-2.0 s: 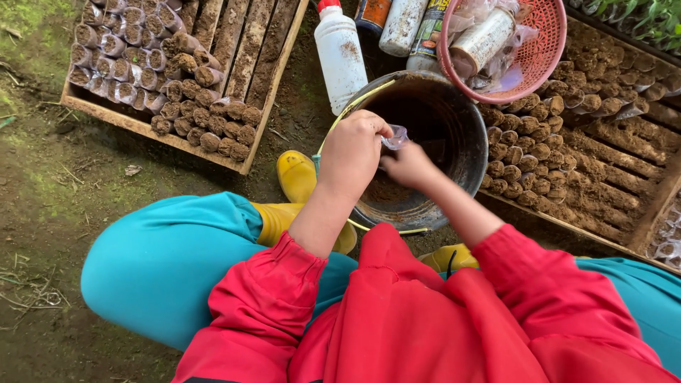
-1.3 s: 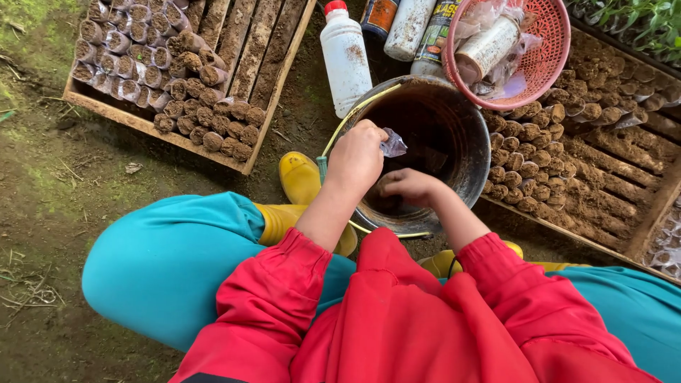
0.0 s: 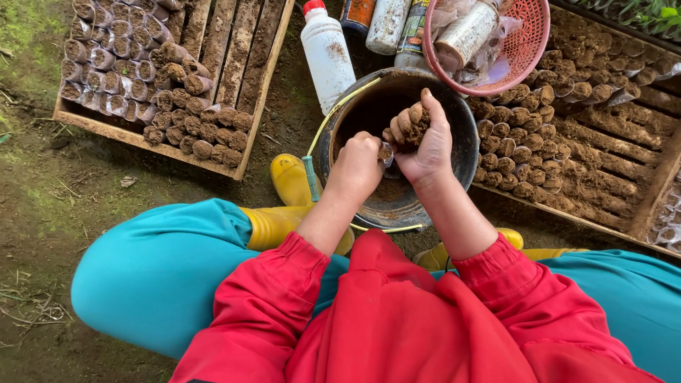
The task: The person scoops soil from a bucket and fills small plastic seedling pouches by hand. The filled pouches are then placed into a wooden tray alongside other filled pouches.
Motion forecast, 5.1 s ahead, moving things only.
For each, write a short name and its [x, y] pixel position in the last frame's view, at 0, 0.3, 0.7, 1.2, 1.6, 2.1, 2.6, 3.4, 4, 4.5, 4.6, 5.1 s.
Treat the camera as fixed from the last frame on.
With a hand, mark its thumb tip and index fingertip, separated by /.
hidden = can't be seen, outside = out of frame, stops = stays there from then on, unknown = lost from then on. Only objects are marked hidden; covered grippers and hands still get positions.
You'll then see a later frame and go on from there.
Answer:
small plastic seedling pouch: [385, 155] [386, 156] [385, 154] [387, 156] [387, 156] [388, 156] [384, 155] [376, 148] stops
left hand: [377, 161]/[377, 151] [378, 161]/[379, 149] [378, 162]/[380, 149] [380, 163]/[382, 150] [381, 164]/[383, 150] [380, 162]/[382, 147] [380, 161]/[380, 146] [374, 154]/[384, 134] [374, 154]/[385, 133] [374, 154]/[382, 132] [373, 153]/[382, 131] [378, 155]/[389, 135]
right hand: [432, 89]/[423, 120] [429, 91]/[416, 124] [425, 91]/[412, 119] [424, 94]/[409, 127] [423, 94]/[407, 123] [424, 97]/[407, 131] [425, 99]/[404, 129] [409, 106]/[399, 110] [396, 193]/[382, 180] [393, 142]/[392, 135] [392, 139]/[393, 130] [379, 134]/[389, 128]

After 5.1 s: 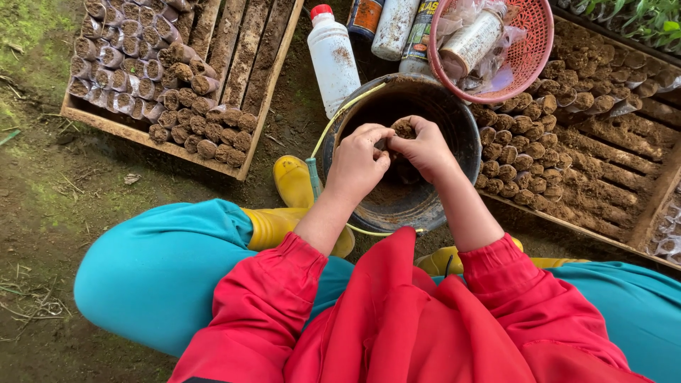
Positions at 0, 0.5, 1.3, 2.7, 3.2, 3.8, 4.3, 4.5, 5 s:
left hand: [383, 156]/[394, 137] [382, 160]/[390, 123] [391, 155]/[397, 128] [396, 156]/[400, 125] [395, 147]/[395, 118] [403, 143]/[399, 124] [393, 150]/[395, 122] stops
right hand: [384, 135]/[394, 130] [390, 142]/[397, 132] [430, 87]/[427, 90] [435, 91]/[416, 132] [405, 104]/[400, 101] [394, 139]/[399, 112] [409, 123]/[410, 102] [387, 164]/[392, 148] [397, 198]/[384, 199]

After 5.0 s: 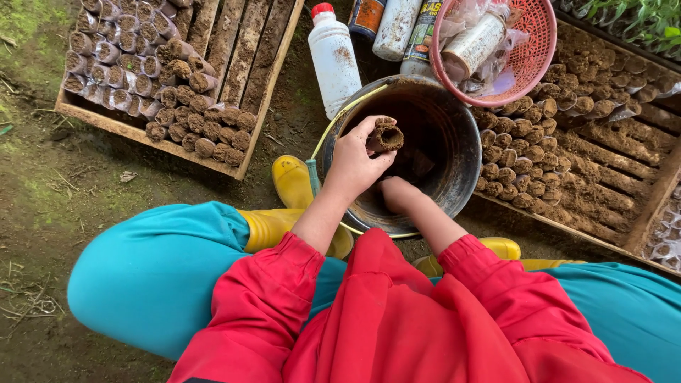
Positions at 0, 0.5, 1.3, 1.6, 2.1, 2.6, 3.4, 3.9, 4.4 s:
small plastic seedling pouch: [385, 137] [387, 136] [386, 134] [385, 137] [392, 155] [390, 156] [631, 125] hidden hidden
left hand: [392, 152]/[394, 121] [393, 146]/[395, 102] [393, 145]/[392, 111] [391, 146]/[382, 107] [395, 165]/[396, 114] [402, 169]/[397, 116] [406, 161]/[412, 139] [414, 157]/[412, 147] [413, 159]/[411, 154]
right hand: [398, 197]/[385, 198] [407, 123]/[404, 115] [416, 102]/[401, 109] [415, 137]/[385, 105] [403, 174]/[391, 143] [405, 158]/[403, 143] [637, 144]/[625, 130] [579, 137]/[576, 121] [557, 152]/[547, 126]

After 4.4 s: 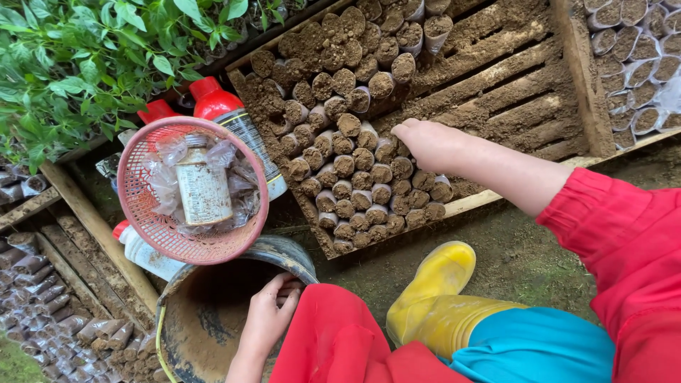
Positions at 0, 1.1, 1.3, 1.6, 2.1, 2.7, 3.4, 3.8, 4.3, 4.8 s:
small plastic seedling pouch: hidden hidden hidden hidden hidden hidden [214, 342] [205, 348] [193, 348] [203, 341]
left hand: [296, 295]/[297, 282] outside/[202, 352] outside/[203, 353] outside/[208, 353] [222, 370]/[212, 341] [224, 360]/[216, 336] [204, 368]/[190, 355] [198, 372]/[195, 375] [193, 363]/[199, 351] [203, 356]/[208, 343]
right hand: [429, 154]/[399, 134] [307, 291]/[295, 279] [283, 298]/[274, 295] [277, 301]/[275, 277] [277, 281]/[276, 269] [281, 280]/[273, 270] [227, 328]/[214, 310] [212, 323]/[204, 313] [264, 295]/[260, 278] [285, 314]/[285, 299]

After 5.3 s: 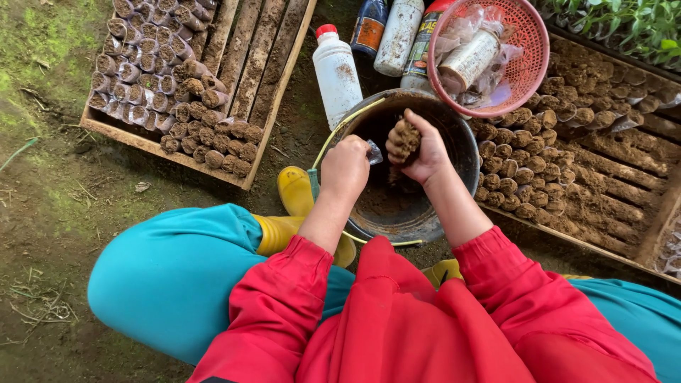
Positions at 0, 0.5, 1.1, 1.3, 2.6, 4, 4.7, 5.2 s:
small plastic seedling pouch: [373, 153] [388, 161] [385, 157] [385, 155] [380, 147] [388, 156] [387, 153] [384, 142]
left hand: [359, 159]/[369, 155] [378, 161]/[382, 155] [380, 163]/[384, 153] [384, 159]/[386, 147] [381, 154]/[387, 136] [388, 157]/[388, 142] [390, 160]/[389, 144] [382, 151]/[384, 133]
right hand: [411, 107]/[411, 135] [421, 94]/[416, 123] [419, 94]/[411, 122] [420, 93]/[412, 124] [391, 138]/[401, 160] [422, 88]/[416, 117] [426, 91]/[417, 120] [397, 123]/[409, 142]

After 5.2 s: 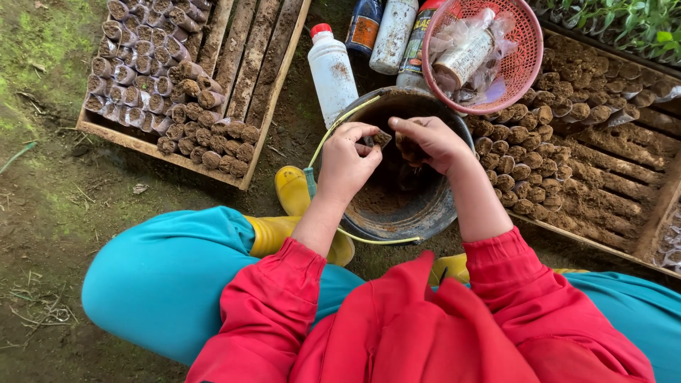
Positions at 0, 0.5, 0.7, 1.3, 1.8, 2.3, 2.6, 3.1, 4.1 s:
left hand: [376, 149]/[377, 130] [371, 151]/[375, 136] [370, 150]/[376, 130] [381, 153]/[384, 135] [383, 159]/[384, 141] [380, 156]/[382, 135] [375, 150]/[376, 128] [376, 153]/[384, 132] [388, 161]/[384, 143]
right hand: [390, 120]/[403, 139] [380, 148]/[386, 151] [383, 148]/[389, 153] [408, 88]/[402, 117] [411, 91]/[403, 119] [427, 86]/[419, 106] [388, 134]/[397, 121] [374, 141]/[384, 130] [390, 130]/[397, 119]

